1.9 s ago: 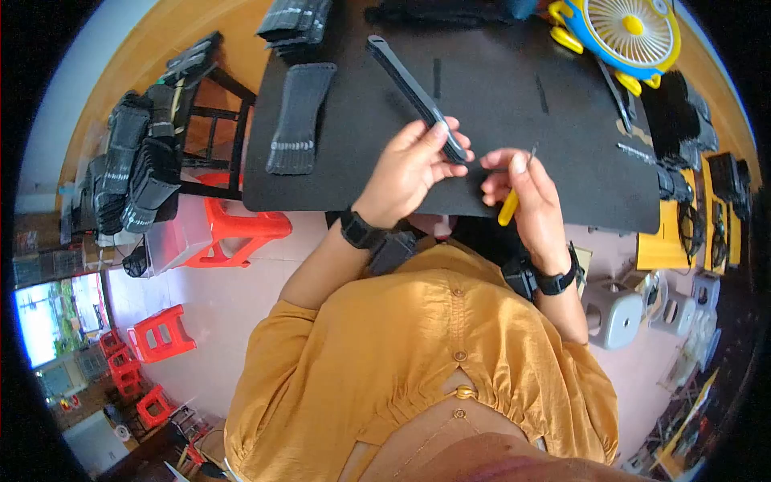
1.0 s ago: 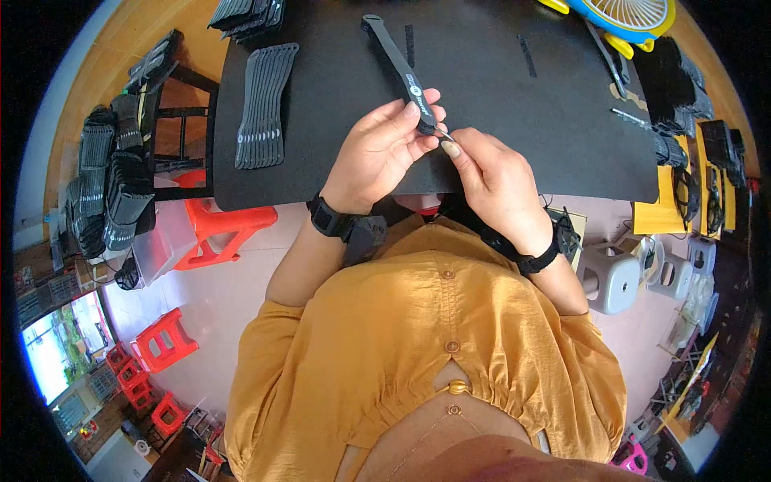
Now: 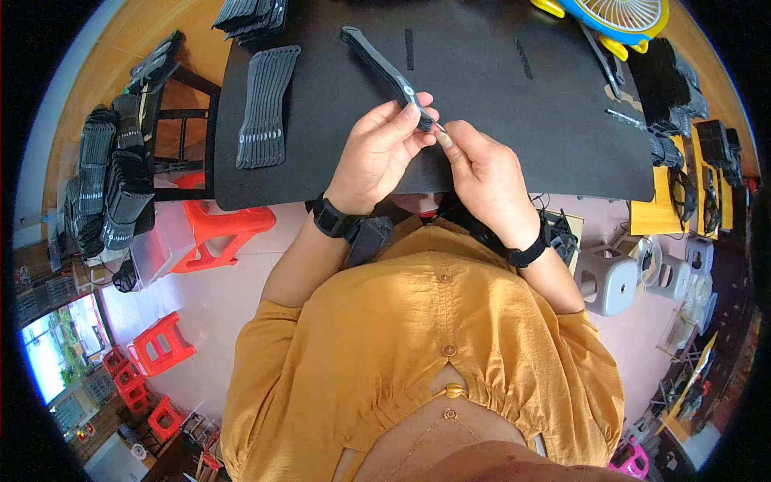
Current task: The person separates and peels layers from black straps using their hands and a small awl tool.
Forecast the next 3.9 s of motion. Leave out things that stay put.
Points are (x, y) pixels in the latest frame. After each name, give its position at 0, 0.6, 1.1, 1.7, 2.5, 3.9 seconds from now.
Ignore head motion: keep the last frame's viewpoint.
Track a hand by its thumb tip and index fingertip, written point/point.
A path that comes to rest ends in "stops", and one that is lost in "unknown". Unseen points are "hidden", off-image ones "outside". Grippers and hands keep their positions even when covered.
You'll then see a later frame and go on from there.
bundle of black straps: (390, 75) (396, 73) (408, 70) (419, 78) (449, 88) (344, 26)
yellow-handled awl: (451, 141) (450, 142) hidden hidden (510, 131) (609, 152)
black strap with white logo: (393, 72) (399, 70) (413, 66) (427, 77) (458, 83) (468, 77)
left hand: (406, 106)/(427, 99) (410, 109)/(431, 103) (419, 106)/(442, 118) (437, 136)/(424, 150) (445, 172)/(429, 176) (403, 40)/(435, 47)
right hand: (446, 143)/(453, 145) (440, 146)/(439, 148) (449, 143)/(434, 116) (459, 145)/(447, 117) (482, 106)/(473, 106) (566, 132)/(560, 127)

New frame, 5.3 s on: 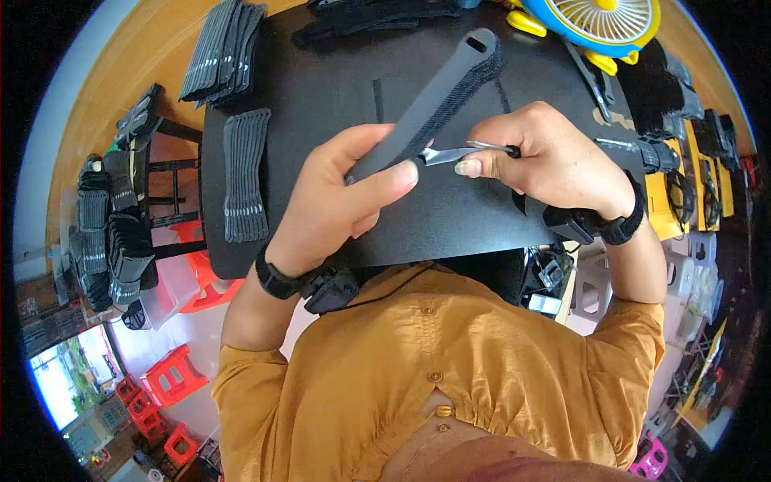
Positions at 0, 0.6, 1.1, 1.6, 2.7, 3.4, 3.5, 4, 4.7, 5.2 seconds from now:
bundle of black straps: (422, 118) (379, 75) (355, 43) (365, 45) (356, 51) (436, 139) (397, 124) (369, 126) (369, 136) (369, 138)
yellow-handled awl: (516, 152) (493, 144) (526, 79) (528, 80) (530, 68) (487, 148) (522, 176) (570, 439) (424, 215) (423, 213)
black strap with white logo: (438, 155) (423, 151) (424, 82) (429, 82) stops
black strap with white logo: (419, 116) (376, 73) (355, 43) (365, 45) (356, 51) (437, 139) (398, 124) (371, 126) (370, 136) (370, 137)
left hand: (394, 159)/(403, 139) (402, 138)/(393, 138) (368, 74)/(357, 81) (369, 79)/(358, 87) (368, 79)/(353, 89) (412, 199)/(442, 194) (399, 192)/(429, 183) (376, 184)/(407, 167) (362, 172)/(400, 158) (360, 169)/(399, 157)
right hand: (473, 163)/(484, 158) (457, 167)/(478, 171) (494, 86)/(499, 92) (497, 83)/(509, 94) (509, 71)/(521, 86) (464, 99)/(451, 120) (512, 123)/(478, 155) (534, 476)/(493, 452) (429, 222)/(427, 215) (430, 218)/(429, 216)

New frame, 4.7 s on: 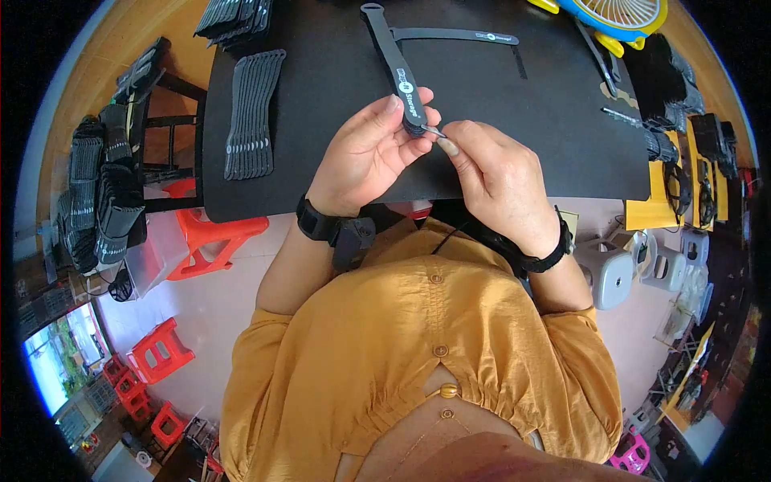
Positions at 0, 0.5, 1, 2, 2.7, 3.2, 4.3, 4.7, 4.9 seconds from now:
bundle of black straps: (395, 66) (394, 69) (393, 69) (405, 75) (409, 87) (430, 86) (462, 86) (460, 126) (457, 145)
yellow-handled awl: (448, 142) (447, 141) (448, 141) hidden hidden (505, 166) (490, 164) (522, 152) (520, 154)
black strap with white logo: (396, 66) (396, 68) (394, 68) (408, 74) (416, 86) (437, 87) (469, 88) (487, 105) (497, 101)
left hand: (386, 98)/(423, 92) (384, 96)/(421, 92) (390, 101)/(422, 94) (431, 128)/(416, 147) (428, 144)/(425, 164) (445, 157)/(428, 175) (463, 149)/(468, 153) (462, 178)/(460, 175) (468, 158)/(468, 152)
right hand: (454, 149)/(452, 143) (453, 147)/(453, 144) (454, 149)/(455, 144) (460, 144)/(436, 113) (450, 149)/(436, 124) (463, 147)/(458, 134) (473, 149)/(470, 124) (530, 100)/(501, 104) (530, 103)/(505, 106)

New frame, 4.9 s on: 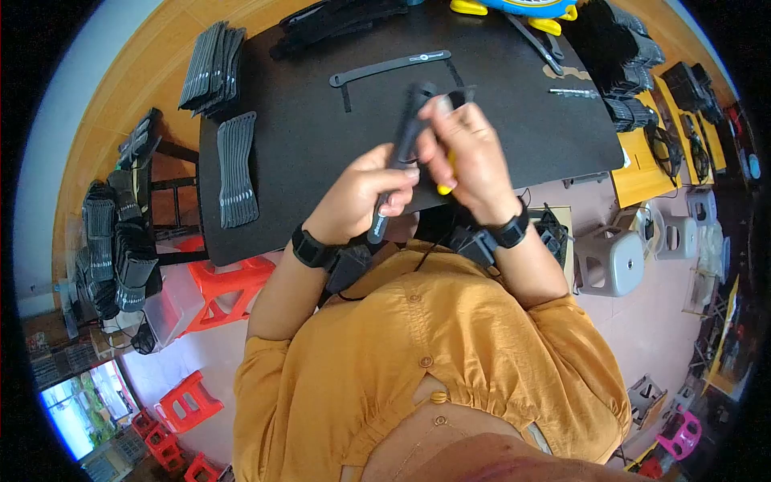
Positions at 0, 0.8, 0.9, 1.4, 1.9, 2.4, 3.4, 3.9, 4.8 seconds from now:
bundle of black straps: (399, 163) (327, 127) (343, 120) (304, 64) (317, 78) (315, 79) (316, 82) (315, 78) (407, 130)
yellow-handled awl: (453, 154) (515, 94) (494, 87) (474, 41) (480, 51) (480, 54) (478, 54) (479, 52) (445, 120)
black strap with white logo: (422, 114) (473, 94) (447, 97) (384, 57) (390, 70) stops
black strap with white logo: hidden (327, 127) (343, 120) (304, 64) (317, 78) (315, 79) (316, 82) (315, 78) (410, 130)
left hand: (411, 172)/(412, 166) (348, 116)/(367, 127) (369, 124)/(379, 131) (334, 72)/(331, 78) (339, 82)/(330, 93) (338, 82)/(328, 96) (340, 83)/(328, 96) (340, 81)/(326, 91) (388, 180)/(416, 188)
right hand: (448, 106)/(428, 116) (535, 48)/(509, 47) (510, 47)/(480, 48) (445, 42)/(443, 47) (452, 57)/(461, 62) (453, 58)/(462, 67) (452, 58)/(460, 67) (457, 54)/(460, 56) (426, 84)/(415, 101)

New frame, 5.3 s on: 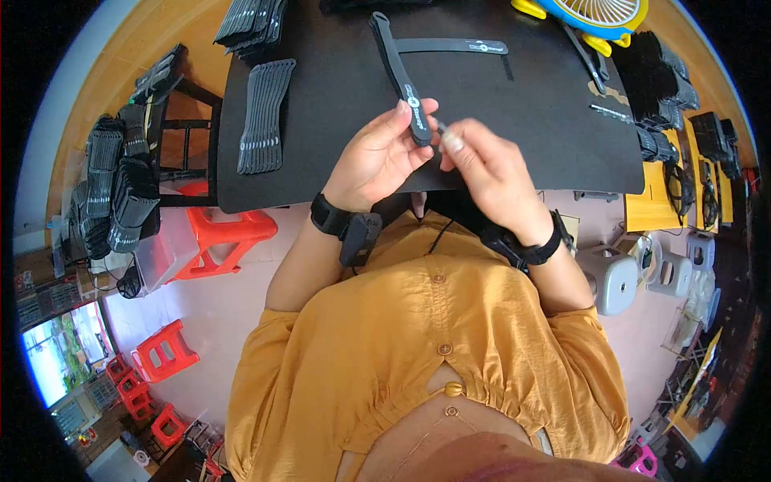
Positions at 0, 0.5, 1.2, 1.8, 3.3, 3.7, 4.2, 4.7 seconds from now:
bundle of black straps: (401, 78) (402, 89) (387, 93) (394, 98) (397, 111) (395, 110) (388, 110) (418, 109)
yellow-handled awl: (455, 140) (445, 159) (447, 160) (443, 160) hidden hidden hidden (475, 150)
black strap with white logo: (402, 78) (403, 89) (389, 91) (396, 95) (400, 109) (399, 109) (394, 110) (424, 110)
left hand: (397, 106)/(431, 107) (392, 108)/(428, 111) (405, 120)/(426, 115) (399, 120)/(426, 121) (415, 130)/(425, 149) (419, 153)/(413, 174) (410, 160)/(406, 183) (428, 176)/(419, 202)
right hand: (452, 143)/(447, 143) (443, 161)/(440, 156) (443, 158)/(440, 164) (437, 157)/(435, 175) (445, 159)/(429, 140) (439, 165)/(422, 145) (444, 159)/(427, 138) (440, 142)/(438, 118)

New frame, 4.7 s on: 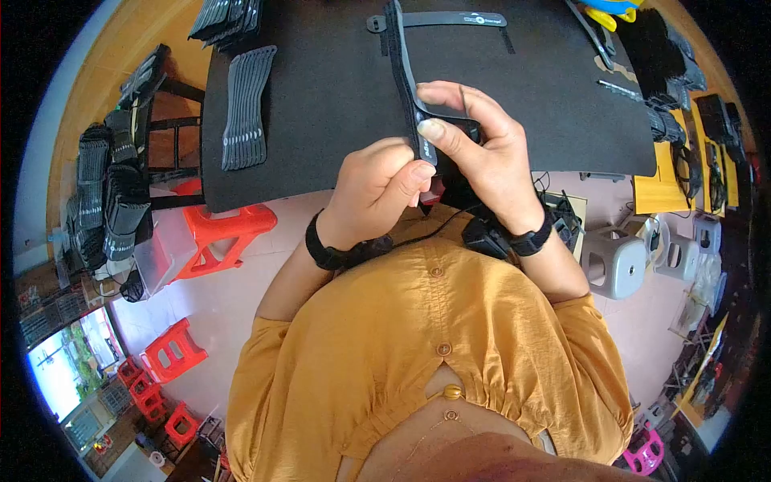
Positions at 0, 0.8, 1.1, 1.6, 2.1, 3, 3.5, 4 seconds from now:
bundle of black straps: (407, 87) (456, 160) (451, 183) (350, 148) (376, 104) (350, 34) stops
yellow-handled awl: (475, 130) (540, 101) (492, 137) (619, 110) (549, 87) (535, 29) stops
black strap with white logo: (413, 87) (510, 88) (462, 118) (584, 58) (488, 84) (437, 30) stops
left hand: (422, 161)/(414, 191) (439, 222)/(447, 213) (452, 166)/(466, 149) (376, 127)/(390, 129) (422, 101)/(423, 101) (381, 33)/(367, 44) stops
right hand: (434, 122)/(431, 95) (527, 57)/(505, 63) (486, 81)/(465, 91) (646, 79)/(632, 75) (568, 59)/(539, 46) (505, 28)/(512, 37) stops

